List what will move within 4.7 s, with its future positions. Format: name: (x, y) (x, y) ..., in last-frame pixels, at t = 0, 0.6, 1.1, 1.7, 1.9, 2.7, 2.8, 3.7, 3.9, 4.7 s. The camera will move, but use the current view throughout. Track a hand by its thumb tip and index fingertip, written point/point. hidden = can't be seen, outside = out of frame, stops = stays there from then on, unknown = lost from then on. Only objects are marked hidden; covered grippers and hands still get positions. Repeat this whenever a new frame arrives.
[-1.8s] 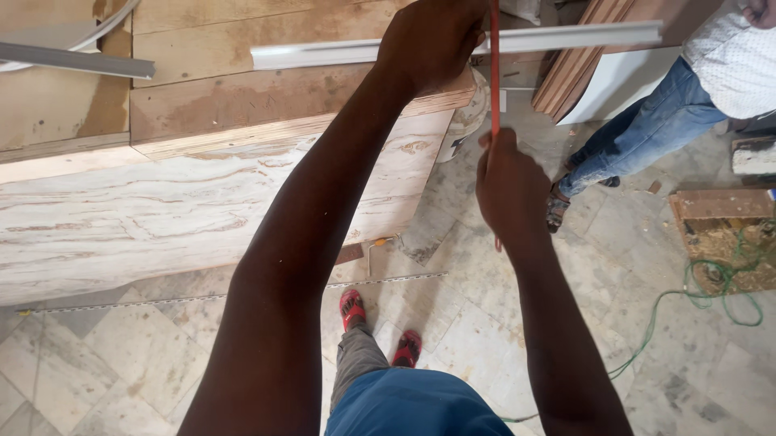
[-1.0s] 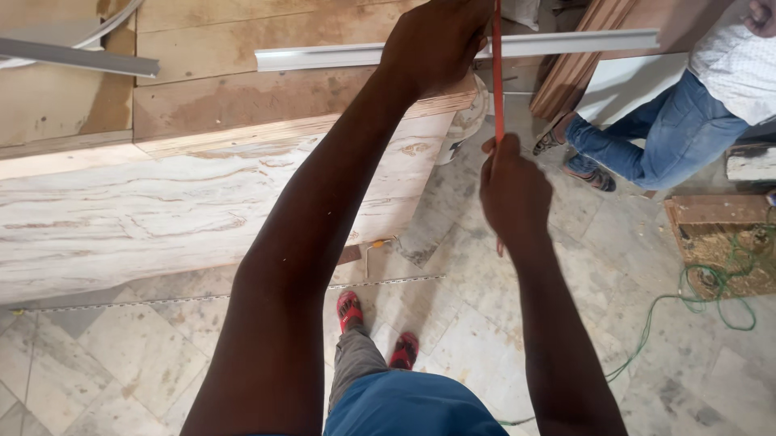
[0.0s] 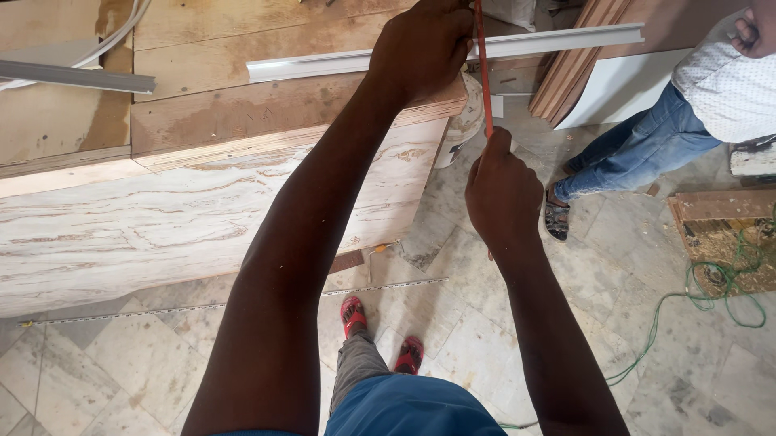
orange hacksaw blade: (489, 125) (483, 109) (481, 69) (483, 122) (481, 94) (481, 78) (482, 115) (485, 101) (481, 131) (485, 112)
right hand: (480, 157)/(495, 145) (474, 131)/(486, 135) (476, 96)/(484, 93) (473, 140)/(485, 138) (475, 122)/(486, 120) (473, 110)/(484, 112) (473, 130)/(485, 130) (474, 127)/(484, 128) (478, 119)/(490, 120) (473, 136)/(483, 134)

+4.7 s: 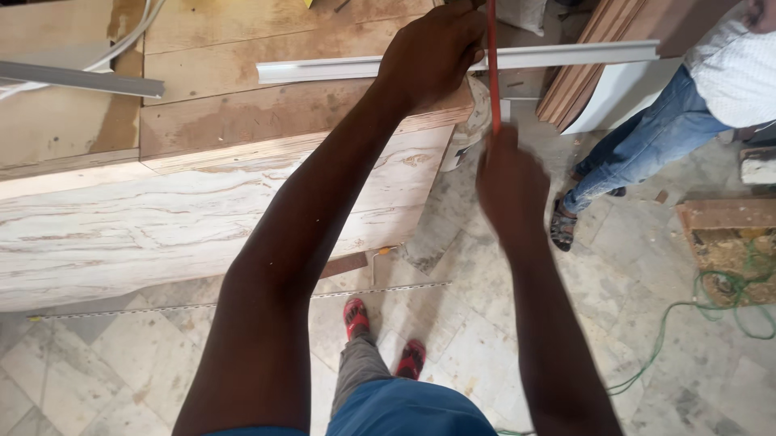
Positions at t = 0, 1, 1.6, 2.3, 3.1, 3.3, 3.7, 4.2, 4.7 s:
orange hacksaw blade: (496, 119) (495, 131) (490, 144) (491, 139) (497, 168) (500, 170) (530, 159) (505, 137) (499, 139)
right hand: (483, 143)/(494, 141) (484, 148)/(494, 144) (481, 152)/(490, 149) (483, 149)/(493, 151) (492, 200)/(498, 190) (493, 200)/(494, 187) (515, 191)/(510, 183) (498, 172)/(522, 128) (490, 185)/(511, 127)

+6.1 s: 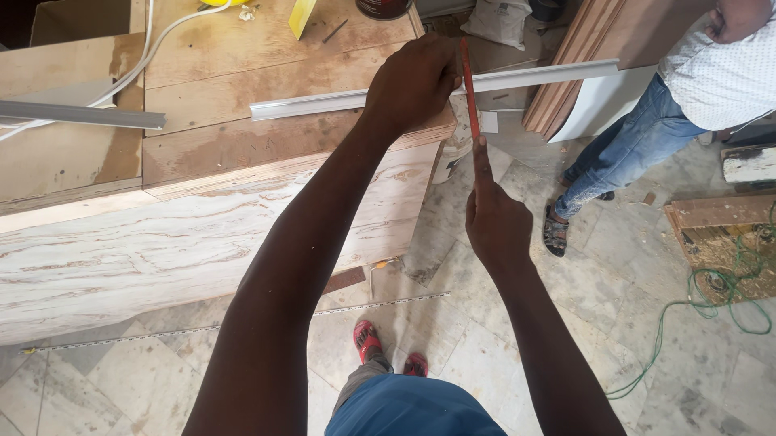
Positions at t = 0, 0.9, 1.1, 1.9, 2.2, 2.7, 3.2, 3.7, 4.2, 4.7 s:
orange hacksaw blade: (477, 143) (474, 125) (475, 129) (473, 127) (473, 109) (484, 150) (484, 152) (486, 173) (482, 177) (481, 181)
right hand: (474, 190)/(487, 141) (475, 182)/(484, 121) (472, 183)/(486, 123) (468, 161)/(479, 162) (470, 140)/(478, 145) (480, 173)/(484, 177) (478, 173)/(486, 176) (483, 194)/(487, 192) (480, 201)/(473, 200) (478, 207)/(473, 205)

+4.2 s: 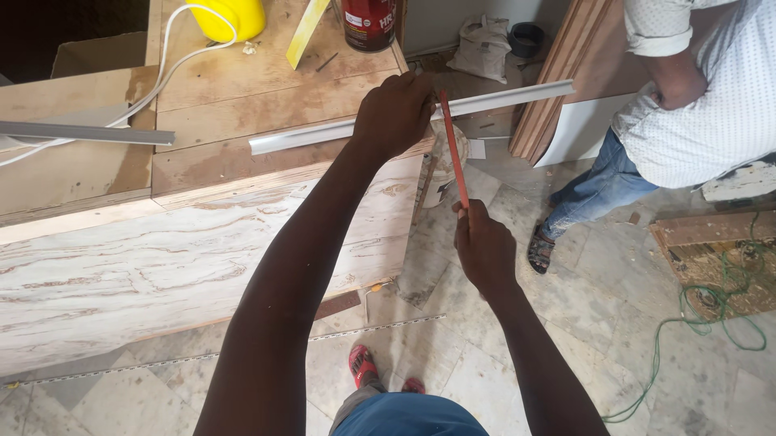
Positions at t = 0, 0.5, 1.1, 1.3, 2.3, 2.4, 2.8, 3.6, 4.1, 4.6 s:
orange hacksaw blade: (462, 191) (461, 195) (464, 174) (462, 175) (461, 163) (452, 138) (455, 149) (451, 148) (452, 158) (449, 155)
left hand: (432, 104)/(426, 93) (432, 106)/(428, 94) (433, 110)/(430, 99) (433, 109)/(431, 97) (435, 116)/(435, 105) (435, 114)/(435, 105) (437, 119)/(435, 110) (432, 132)/(431, 113) stops
right hand: (461, 213)/(455, 212) (459, 218)/(455, 217) (463, 196)/(462, 194) (459, 199)/(463, 195) (451, 178)/(461, 183) (448, 164)/(456, 170) (448, 174)/(456, 176) (449, 166)/(452, 169) (443, 169)/(452, 174) (443, 176)/(452, 179)

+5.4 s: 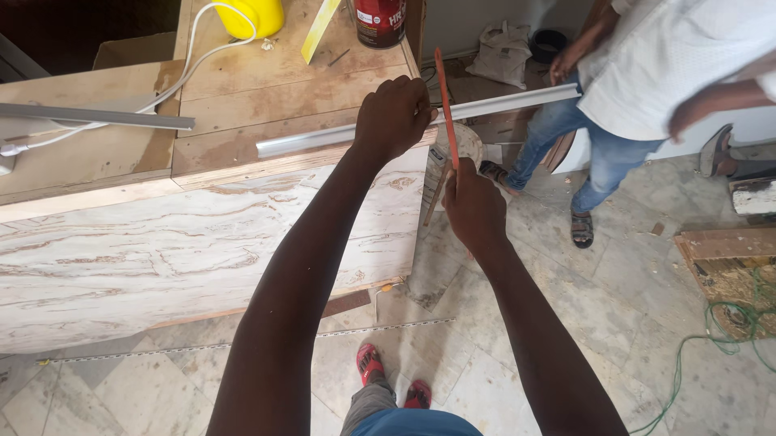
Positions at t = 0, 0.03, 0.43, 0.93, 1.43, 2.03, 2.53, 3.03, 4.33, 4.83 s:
orange hacksaw blade: (453, 154) (454, 153) (455, 149) (452, 144) (456, 154) (452, 150) (450, 149) (458, 152) (453, 145) (450, 137)
right hand: (449, 175)/(455, 169) (449, 175)/(457, 163) (451, 189)/(463, 135) (459, 193)/(460, 141) (459, 198)/(465, 147) (454, 193)/(458, 141) (450, 190)/(460, 149) (460, 186)/(469, 140) (458, 187)/(461, 133) (454, 184)/(459, 139)

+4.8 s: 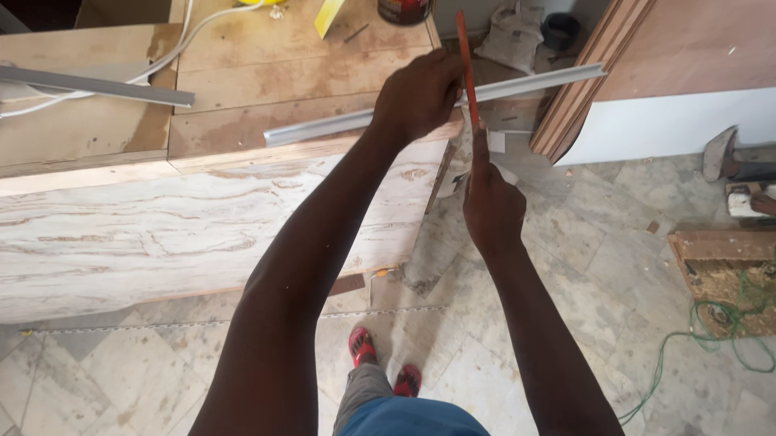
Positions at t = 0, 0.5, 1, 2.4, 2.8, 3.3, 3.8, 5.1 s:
orange hacksaw blade: (475, 122) (475, 136) (475, 122) (476, 137) (471, 118) (472, 123) (473, 143) (473, 122)
left hand: (455, 87)/(457, 80) (455, 84)/(457, 74) (460, 103)/(455, 98) (444, 120)/(448, 87) (438, 113)/(444, 83) (443, 114)/(447, 84) (442, 115)/(447, 84) (457, 110)/(446, 95)
right hand: (475, 173)/(486, 125) (471, 168)/(464, 174) (472, 171)/(488, 126) (468, 184)/(488, 128) (477, 166)/(481, 108) (476, 182)/(485, 119) (481, 189)/(483, 130) (466, 162)/(488, 124)

